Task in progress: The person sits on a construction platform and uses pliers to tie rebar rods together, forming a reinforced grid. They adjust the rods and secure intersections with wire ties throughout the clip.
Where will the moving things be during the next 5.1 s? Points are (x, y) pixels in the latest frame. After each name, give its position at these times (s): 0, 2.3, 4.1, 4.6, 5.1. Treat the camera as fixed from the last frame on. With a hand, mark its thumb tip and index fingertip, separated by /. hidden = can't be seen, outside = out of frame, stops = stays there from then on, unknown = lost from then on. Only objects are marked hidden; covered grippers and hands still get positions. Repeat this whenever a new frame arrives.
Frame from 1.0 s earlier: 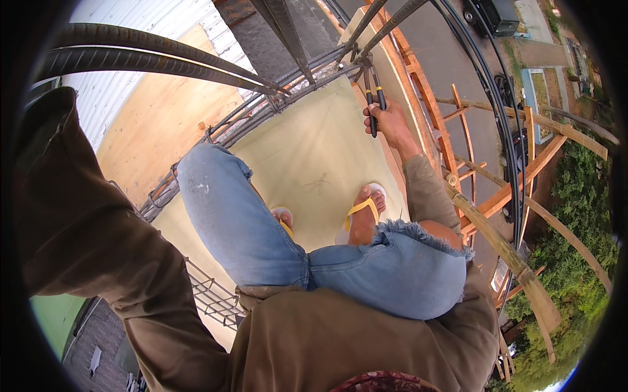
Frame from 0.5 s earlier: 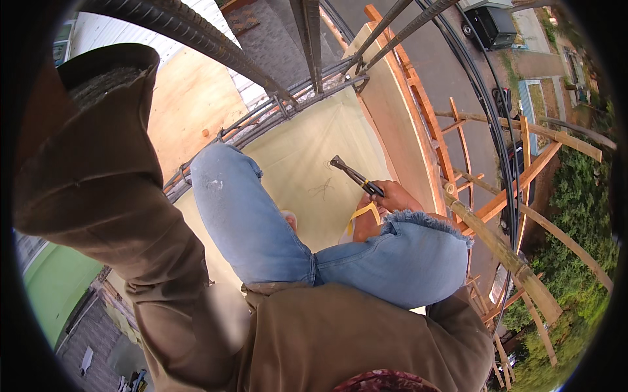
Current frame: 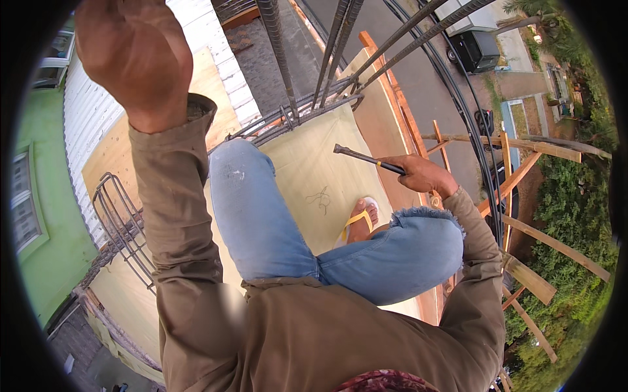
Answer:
pliers with black and yellow handles: (371, 160) (343, 66) (336, 58) (337, 56) (331, 62)
right hand: (405, 179)/(382, 164) outside unknown

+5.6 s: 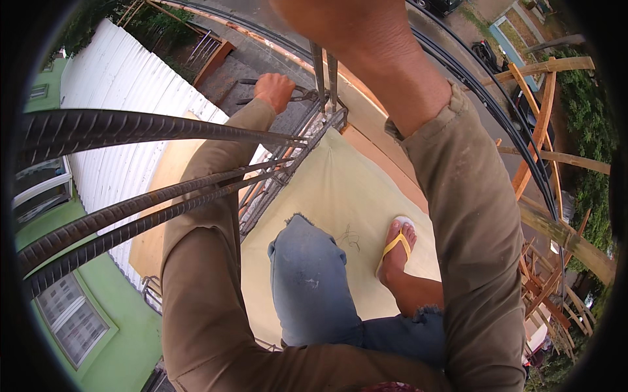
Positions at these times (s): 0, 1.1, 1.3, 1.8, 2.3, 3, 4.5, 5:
pliers with black and yellow handles: (287, 92) (228, 215) (248, 250) (259, 275) (243, 314) (217, 389) (257, 117) (296, 102)
left hand: (280, 98)/(283, 93) (237, 222)/(232, 219) (251, 255)/(251, 251) (258, 275)/(267, 269) (242, 312)/(246, 312) outside/(209, 381) (250, 125)/(251, 107) (292, 110)/(296, 92)

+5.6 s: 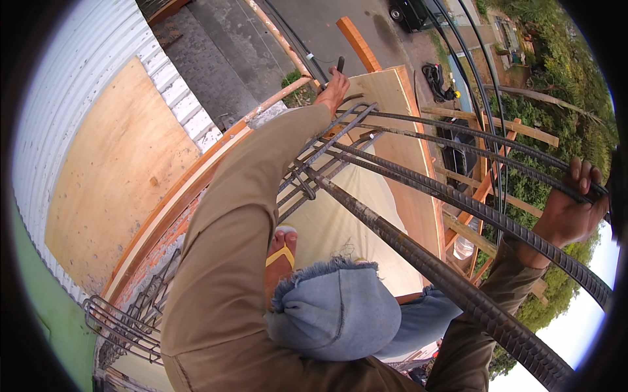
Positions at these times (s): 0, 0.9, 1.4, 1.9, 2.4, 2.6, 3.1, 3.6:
pliers with black and yellow handles: (332, 88) (319, 86) (314, 89) (311, 93) (315, 92) (312, 93) (311, 92) (305, 106)
left hand: (329, 94)/(333, 81) (315, 87)/(312, 85) (312, 90)/(309, 90) (314, 86)/(310, 85) (313, 85)/(309, 85) (310, 90)/(307, 88) (304, 93)/(302, 91) (293, 108)/(297, 100)
right hand: (608, 195)/(602, 189) (609, 195)/(595, 191) (612, 212)/(600, 193) (607, 195)/(593, 198) (603, 191)/(596, 199) unknown

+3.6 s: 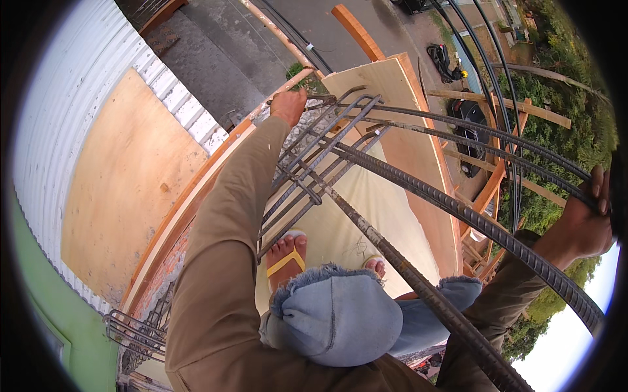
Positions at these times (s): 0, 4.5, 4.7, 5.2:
pliers with black and yellow handles: (306, 102) (270, 76) (240, 88) (235, 221)
left hand: (294, 105)/(297, 97) (266, 93)/(259, 88) (235, 109)/(225, 106) (219, 249)/(198, 240)

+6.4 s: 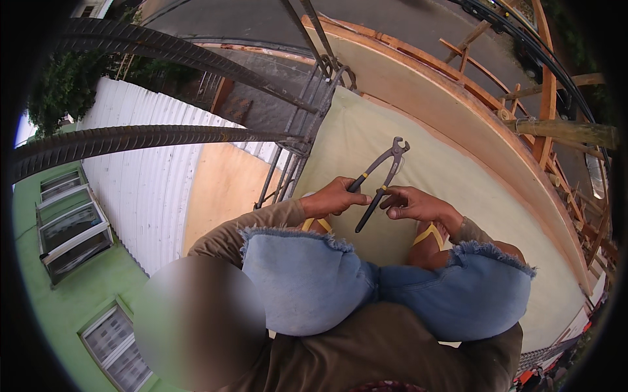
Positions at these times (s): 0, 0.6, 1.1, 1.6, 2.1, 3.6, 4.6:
pliers with black and yellow handles: (378, 178) (431, 153) (439, 162) (433, 161) (431, 162) (439, 187) (447, 357)
bunch of thin tie wire scraps: (392, 200) (392, 200) (395, 203) (395, 206) (394, 191) (368, 161) hidden
left hand: (367, 200)/(360, 201) (392, 165)/(398, 155) (387, 193)/(390, 189) (383, 211)/(385, 207) (387, 196)/(386, 193) (361, 170)/(358, 168) (531, 222)/(528, 212)
right hand: (390, 212)/(382, 195) (429, 168)/(428, 168) (435, 173)/(433, 172) (430, 174)/(428, 173) (429, 175)/(428, 174) (436, 201)/(438, 198) (436, 365)/(437, 362)

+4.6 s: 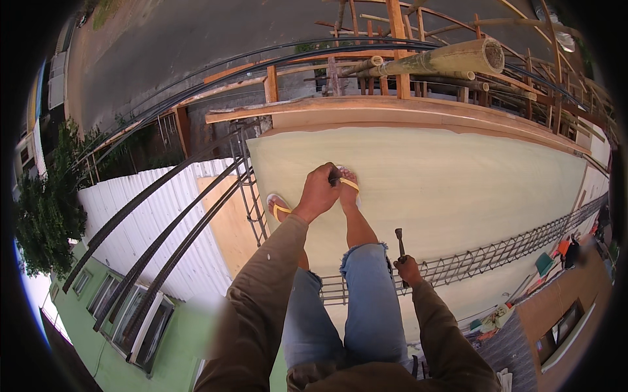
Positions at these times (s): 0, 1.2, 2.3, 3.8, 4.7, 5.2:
pliers with black and yellow handles: (402, 255) (404, 262) (354, 270) (453, 227) (453, 278) (446, 232)
left hand: (338, 180)/(336, 176) (305, 302)/(281, 282) (320, 293)/(299, 276) (143, 299)/(144, 288) (157, 303)/(151, 294) (164, 303)/(153, 289)
right hand: (393, 262)/(398, 260) (395, 271)/(400, 267) (354, 285)/(362, 271) (446, 237)/(451, 233) (444, 287)/(447, 288) (438, 247)/(442, 244)

